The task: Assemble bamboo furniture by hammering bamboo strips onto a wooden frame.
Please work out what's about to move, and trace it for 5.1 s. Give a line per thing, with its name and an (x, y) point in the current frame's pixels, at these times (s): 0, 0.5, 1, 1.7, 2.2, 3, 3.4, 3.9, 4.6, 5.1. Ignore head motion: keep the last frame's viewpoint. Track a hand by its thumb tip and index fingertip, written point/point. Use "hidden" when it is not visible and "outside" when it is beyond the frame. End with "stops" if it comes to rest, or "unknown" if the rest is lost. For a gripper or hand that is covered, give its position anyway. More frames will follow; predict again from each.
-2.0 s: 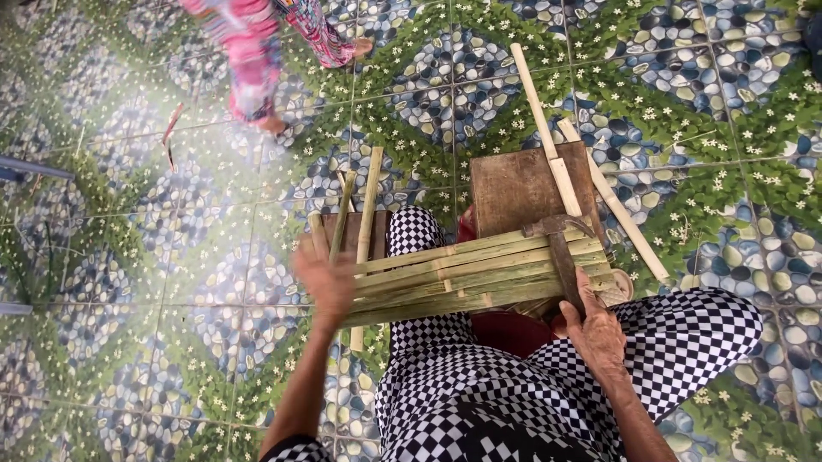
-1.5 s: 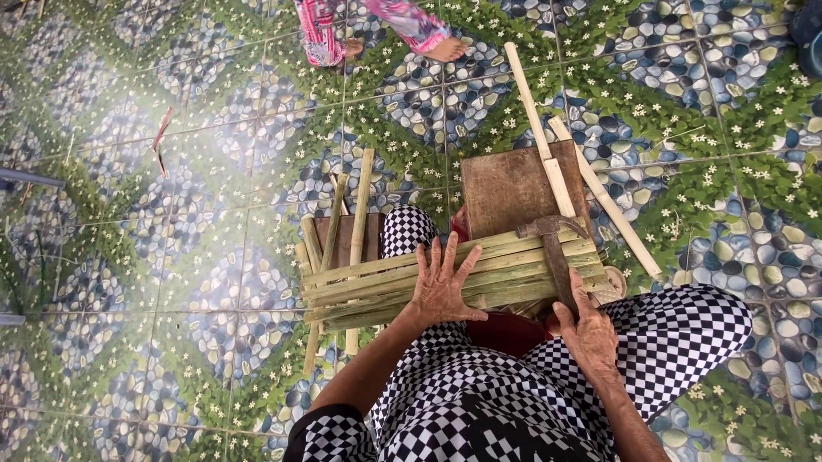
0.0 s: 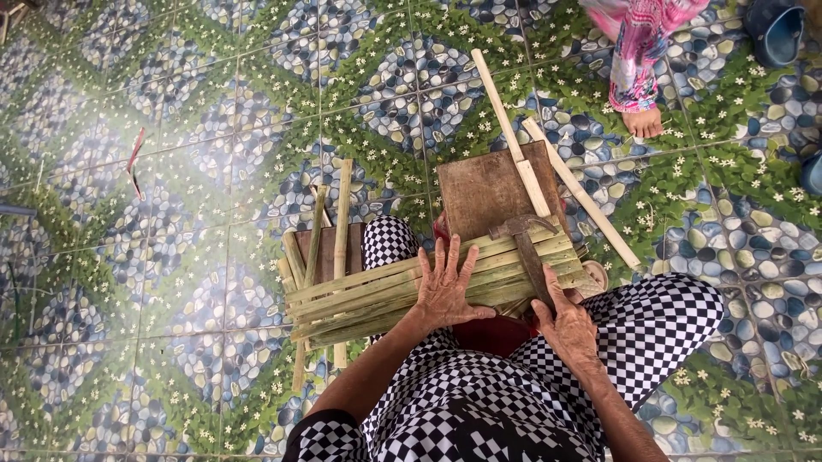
claw hammer: (530, 257) (532, 257) (530, 255) (529, 258) (532, 259) (532, 245) (530, 249) (534, 251) (528, 236) (527, 239)
bamboo slat panel on frame: (434, 282) (438, 283) (438, 284) (441, 282) (441, 288) (438, 282) (437, 282) (447, 277) stops
left hand: (496, 320)/(475, 246) (463, 250)/(456, 246) (464, 248)/(453, 239) (469, 316)/(487, 253) (488, 322)/(492, 252) (504, 317)/(492, 248) (502, 316)/(492, 245) (501, 312)/(495, 246) (511, 296)/(495, 231) (470, 271)/(434, 238)
right hand: (536, 303)/(549, 271) (535, 302)/(550, 268) (534, 303)/(548, 267) (535, 301)/(544, 269) (535, 303)/(549, 270) (530, 281)/(542, 249) (532, 287)/(546, 258) (540, 289)/(553, 258) (524, 268)/(548, 236) (529, 274)/(547, 240)

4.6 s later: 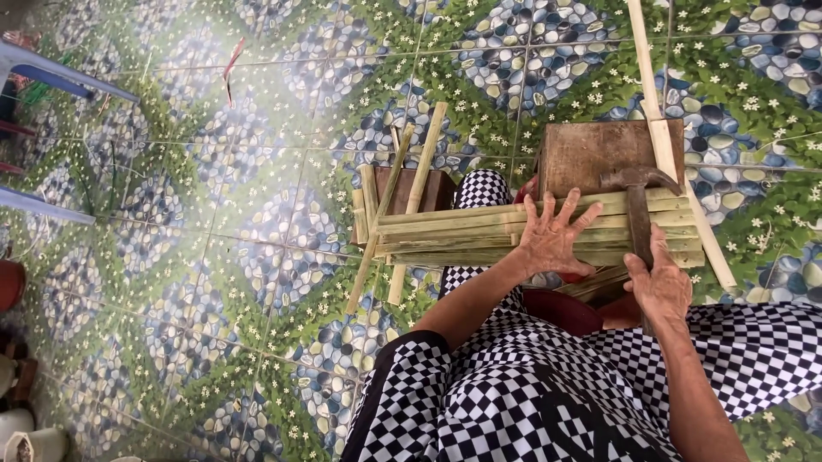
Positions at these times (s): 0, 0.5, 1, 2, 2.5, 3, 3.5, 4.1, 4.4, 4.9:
claw hammer: (640, 218) (640, 222) (637, 232) (641, 236) (641, 232) (641, 234) (641, 231) (636, 228) stops
bamboo slat panel on frame: (537, 232) (537, 236) (537, 257) (526, 253) (529, 251) (529, 250) (526, 231) (528, 235) (530, 234) (533, 223)
left hand: (594, 279)/(599, 206) (569, 240)/(545, 193) (514, 255)/(497, 234) (502, 222)/(493, 229) (508, 232)/(499, 222) (525, 291)/(557, 227) (517, 271)/(557, 212) (512, 264)/(533, 213) (519, 243)/(525, 217) (512, 229)/(527, 206)
right hand: (626, 251)/(662, 224) (631, 258)/(662, 228) (633, 274)/(660, 242) (631, 279)/(657, 250) (630, 277)/(656, 249) (630, 277)/(659, 252) (626, 270)/(655, 245) (619, 271)/(648, 243) stops

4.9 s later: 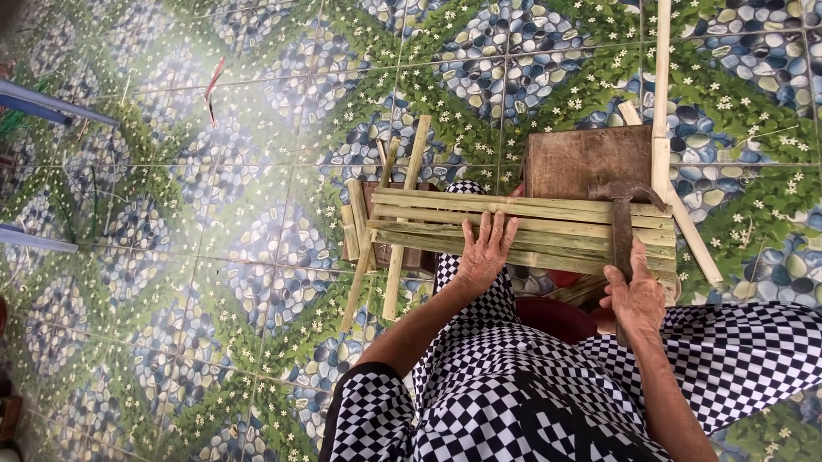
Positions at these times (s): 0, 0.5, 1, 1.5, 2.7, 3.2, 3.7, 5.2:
long wide bamboo strip: (403, 217) (403, 217) (404, 215) (398, 215) (380, 209) stops
left hand: (502, 239)/(515, 216) (489, 268)/(483, 245) (402, 289)/(379, 279) (376, 293)/(377, 288) (357, 276)/(351, 274) (392, 262)/(398, 250) (415, 266)/(405, 250) (405, 268)/(388, 248)

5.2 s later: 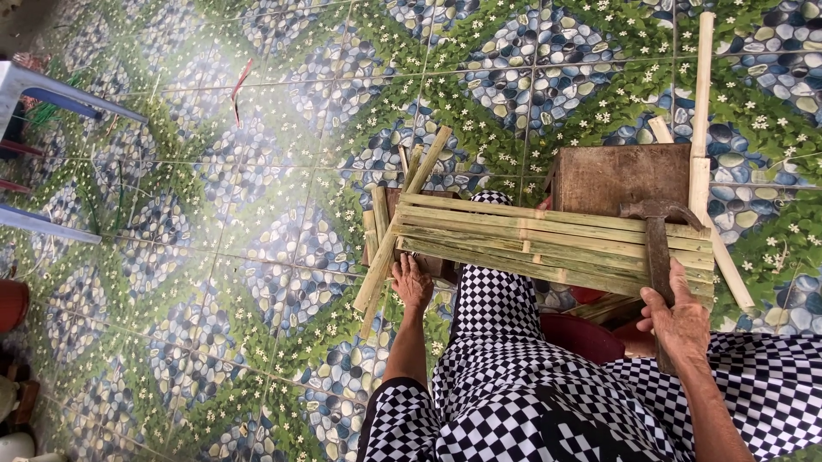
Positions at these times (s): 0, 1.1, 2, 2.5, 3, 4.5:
left hand: (425, 275)/(409, 254) (435, 267)/(418, 253) (419, 283)/(414, 266) (434, 288)/(422, 263) (432, 286)/(425, 263) (434, 265)/(433, 272)

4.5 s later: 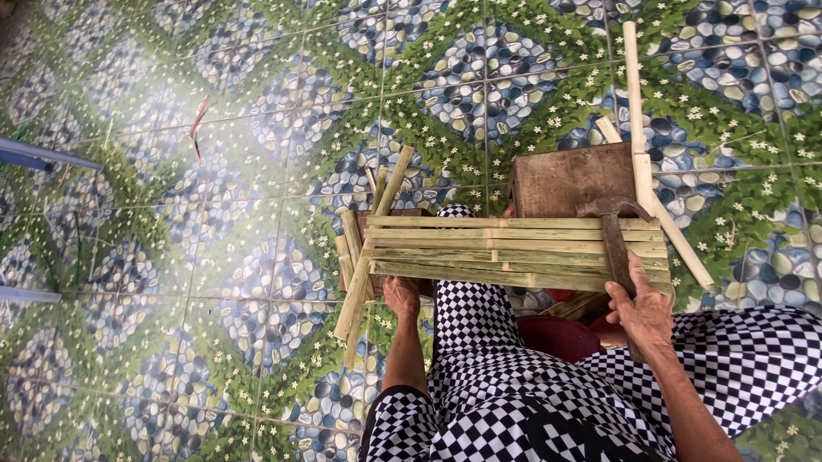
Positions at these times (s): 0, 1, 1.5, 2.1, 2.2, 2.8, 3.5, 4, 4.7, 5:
claw hammer: (616, 246) (619, 243) (642, 236) (710, 204) (702, 203) (676, 197) (686, 204) (678, 205) (687, 209) (692, 223)
bamboo slat panel on frame: (518, 253) (511, 250) (503, 247) (501, 248) (502, 248) (494, 251) stops
left hand: (409, 281)/(409, 289) (382, 264)/(385, 262) (543, 211)/(545, 213) (549, 222)/(550, 219) (550, 222)/(551, 220) (544, 229)/(546, 224) (544, 229)/(546, 224) (540, 235)/(547, 221) stops
right hand: (610, 283)/(632, 250) (608, 281)/(632, 249) (612, 275)/(649, 252) (672, 237)/(683, 219) (666, 233)/(676, 216) (653, 231)/(655, 212) (656, 235)/(659, 219) (650, 241)/(655, 226) (656, 243)/(665, 232) (672, 258)/(686, 259)

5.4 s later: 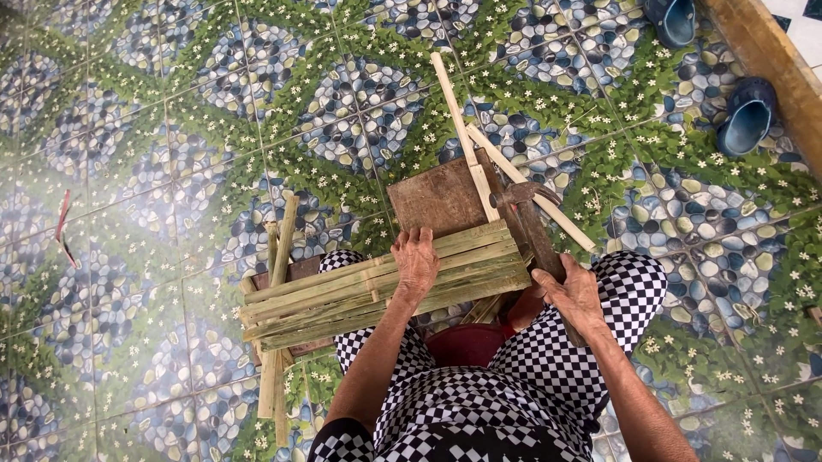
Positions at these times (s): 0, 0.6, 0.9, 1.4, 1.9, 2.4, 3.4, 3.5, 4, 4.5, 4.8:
left hand: (429, 254)/(429, 241) (429, 254)/(429, 239) (445, 232)/(449, 233) (476, 229)/(474, 224) (490, 219)/(491, 217) (489, 220)/(490, 220) (496, 226)/(499, 226) stops
right hand: (533, 272)/(551, 266) (549, 292)/(567, 270) (552, 292)/(567, 271) (551, 291)/(566, 268) (552, 291)/(566, 264) (550, 291)/(568, 270) stops

